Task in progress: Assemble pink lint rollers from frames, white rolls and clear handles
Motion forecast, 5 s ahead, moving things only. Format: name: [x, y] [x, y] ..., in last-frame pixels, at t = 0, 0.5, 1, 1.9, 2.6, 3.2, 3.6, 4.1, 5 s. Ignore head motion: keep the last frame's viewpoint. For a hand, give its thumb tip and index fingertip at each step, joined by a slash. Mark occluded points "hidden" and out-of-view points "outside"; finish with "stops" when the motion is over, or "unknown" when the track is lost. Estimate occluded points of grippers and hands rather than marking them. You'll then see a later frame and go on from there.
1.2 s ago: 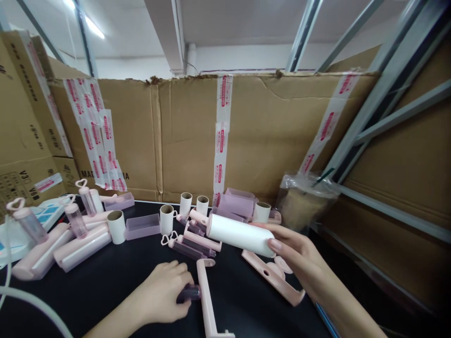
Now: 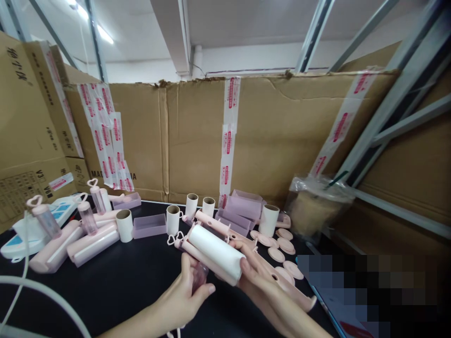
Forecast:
white lint roll: [215, 252] [207, 271] [204, 267] [203, 273] [202, 275] [202, 272] [205, 279] [199, 265] [215, 241]
pink roller frame with clear handle: [207, 264] [203, 290] [201, 287] [202, 295] [202, 298] [200, 294] [204, 303] [200, 285] [210, 255]
left hand: [213, 287]/[205, 265] [197, 251]/[196, 244] [196, 252]/[194, 251] [198, 261]/[194, 258] [197, 263]/[188, 262] [196, 257]/[191, 257] [200, 263]/[189, 264] [197, 257]/[191, 248] [195, 255]/[194, 243]
right hand: [244, 254]/[232, 247] [234, 271]/[225, 270] [229, 274]/[219, 280] [225, 274]/[236, 281] [223, 278]/[233, 283] [224, 280]/[226, 288] [226, 283]/[228, 300] [221, 271]/[227, 279] [230, 258]/[232, 245]

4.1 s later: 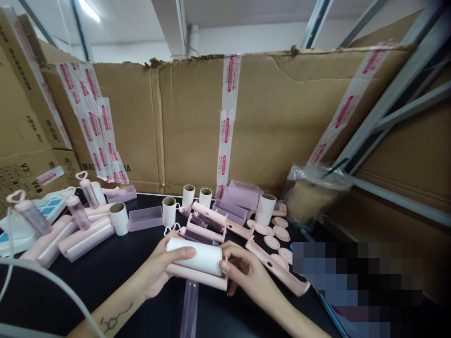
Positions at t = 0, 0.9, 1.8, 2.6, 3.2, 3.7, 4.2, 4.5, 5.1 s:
white lint roll: [195, 256] [211, 232] [209, 225] [223, 247] [229, 260] [232, 296] [219, 259] [209, 263] [98, 264]
pink roller frame with clear handle: [196, 277] [206, 247] [199, 234] [211, 252] [213, 261] [216, 275] [217, 241] [208, 247] [94, 255]
translucent purple roller cover: [242, 192] [242, 192] [239, 193] [244, 245] [234, 259] [239, 305] [219, 268] [209, 273] [101, 272]
left hand: [193, 249]/[187, 240] [191, 248]/[190, 235] [189, 248]/[191, 243] [192, 262]/[192, 252] [193, 269]/[196, 261] [188, 265]/[202, 246] [195, 260]/[196, 236] [190, 267]/[188, 242] [80, 274]/[73, 261]
right hand: [217, 263]/[223, 270] [227, 249]/[228, 236] [240, 198]/[238, 184] [244, 237]/[237, 219] [230, 255]/[223, 233] [255, 287]/[228, 248] [240, 267]/[225, 229] [236, 275]/[220, 236] [256, 275]/[238, 251]

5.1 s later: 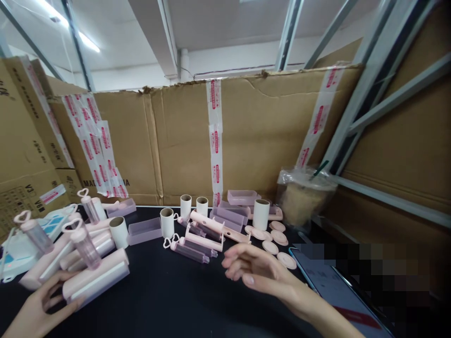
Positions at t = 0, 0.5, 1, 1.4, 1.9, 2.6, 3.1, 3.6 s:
white lint roll: [99, 281] [100, 269] stops
pink roller frame with clear handle: [94, 270] [96, 260] stops
translucent purple roller cover: [101, 288] [102, 275] stops
clear handle with heart loop: [190, 253] [190, 253] [190, 253] [190, 257] [189, 253] [192, 271] [194, 274] [195, 291]
pink roller frame: [206, 222] [206, 222] [206, 222] [203, 220] [230, 241] [218, 274] [218, 270] [222, 272]
left hand: [81, 291]/[74, 279] [82, 281]/[76, 256] [163, 273]/[171, 254] [188, 269]/[191, 249] [181, 261]/[187, 245] [192, 277]/[196, 260] [194, 283]/[200, 268] [201, 293]/[203, 303]
right hand: [245, 277]/[229, 256] [242, 271]/[239, 270] [231, 222]/[225, 224] [202, 220]/[202, 214] [224, 240]/[225, 225] [214, 277]/[212, 247] [215, 280]/[210, 253] [217, 293]/[207, 267]

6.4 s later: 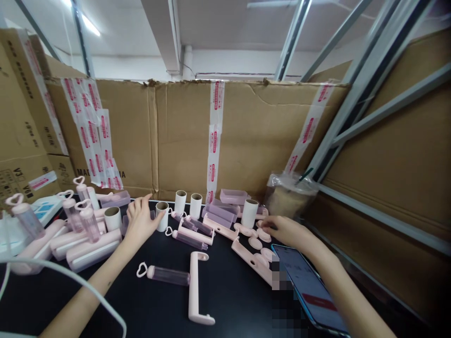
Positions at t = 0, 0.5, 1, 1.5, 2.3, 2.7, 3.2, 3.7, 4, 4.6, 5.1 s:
clear handle with heart loop: [168, 276] [168, 276] [168, 276] [168, 276] [168, 276] [168, 276] [168, 276] [168, 276] [175, 275] [186, 247] [182, 248]
pink roller frame: [194, 286] [194, 286] [194, 286] [194, 286] [194, 286] [194, 286] [194, 286] [194, 286] [194, 284] [198, 239] [194, 236]
white lint roll: [162, 216] [162, 211] [197, 251] [192, 256] [179, 226] [184, 230] [188, 235] [195, 240] [216, 221] [213, 224] [210, 224]
round pink end cap: [264, 235] [256, 239] [210, 236] [201, 240] [160, 217] [164, 223] [168, 231] [172, 234] [194, 212] [192, 215] [189, 215]
round pink end cap: hidden hidden hidden hidden hidden [225, 221] [209, 238] [217, 246] [238, 230] [234, 232] [230, 232]
left hand: [164, 213]/[158, 204] [169, 214]/[162, 204] [211, 260]/[204, 233] [204, 258]/[202, 238] [169, 218]/[165, 215] [173, 221]/[170, 222] [176, 227]/[172, 231] [185, 233]/[176, 224] [175, 295]/[183, 265] [193, 256]/[184, 249] [189, 254]/[183, 247]
right hand: [261, 229]/[262, 231] [256, 240]/[254, 234] [214, 246]/[212, 230] [207, 261]/[199, 235] [239, 230]/[241, 225] [229, 217]/[225, 218] [210, 234]/[205, 228] [213, 237]/[206, 229] [232, 219]/[224, 215] [230, 221]/[220, 217] [226, 224]/[217, 218]

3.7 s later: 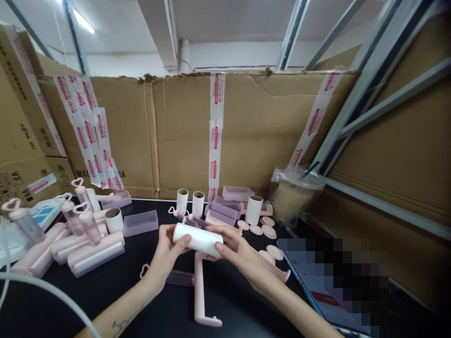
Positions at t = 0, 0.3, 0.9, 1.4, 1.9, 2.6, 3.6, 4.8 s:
clear handle with heart loop: [175, 278] [179, 278] [190, 250] [185, 250] [186, 265] [183, 292] [180, 292] [197, 291]
pink roller frame: [199, 288] [199, 287] [201, 240] [197, 237] [200, 241] [192, 262] [191, 263] [206, 250]
white lint roll: [198, 240] [220, 220] [217, 223] [213, 223] [209, 228] [192, 247] [192, 248] [208, 235]
round pink end cap: [175, 235] [196, 211] [194, 215] [191, 215] hidden hidden hidden hidden
round pink end cap: [222, 247] [243, 229] [239, 232] [235, 232] hidden hidden hidden hidden
left hand: [188, 234]/[178, 225] [180, 298]/[187, 266] [197, 257]/[188, 250] [193, 255]/[186, 248] [203, 261]/[189, 250] [189, 236]/[187, 236] [191, 242]/[184, 237] [175, 225]/[181, 213]
right hand: [217, 237]/[209, 229] [236, 218]/[227, 214] [235, 220]/[223, 216] [230, 223]/[220, 217] [226, 229]/[216, 222] [213, 241]/[209, 249] [207, 245]/[219, 259] [228, 250]/[210, 234]

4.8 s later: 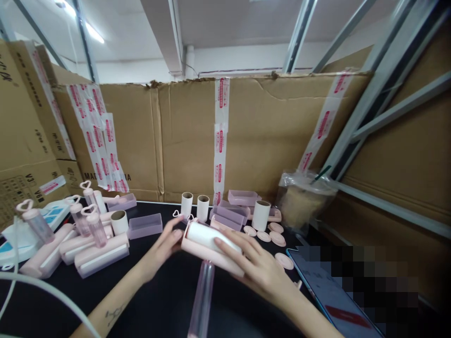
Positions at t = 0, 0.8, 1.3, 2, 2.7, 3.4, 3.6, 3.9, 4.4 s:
clear handle with heart loop: [202, 299] [248, 199] [239, 206] [215, 228] [207, 238] [208, 243] [207, 241] [231, 240] [225, 213]
pink roller frame: [211, 256] [233, 218] [222, 231] [208, 256] [206, 261] [204, 264] [203, 263] [209, 257] [214, 239]
white lint roll: [213, 240] [227, 234] [216, 245] [206, 270] [206, 275] [203, 277] [203, 276] [199, 265] [208, 252]
translucent purple roller cover: [145, 225] [207, 260] [208, 274] [208, 282] [207, 282] [204, 282] [203, 281] [192, 269] [204, 260]
left hand: [180, 230]/[185, 218] [194, 267]/[203, 272] [195, 285]/[192, 241] [193, 287]/[194, 243] [193, 288]/[192, 250] [190, 289]/[191, 253] [190, 286]/[190, 249] [186, 239]/[186, 229] [186, 243]/[185, 232]
right hand: [234, 257]/[215, 240] [239, 233]/[232, 223] [228, 244]/[225, 231] [219, 264]/[214, 248] [216, 269]/[208, 252] [215, 270]/[205, 256] [215, 268]/[206, 255] [213, 266]/[206, 256] [223, 255]/[214, 237]

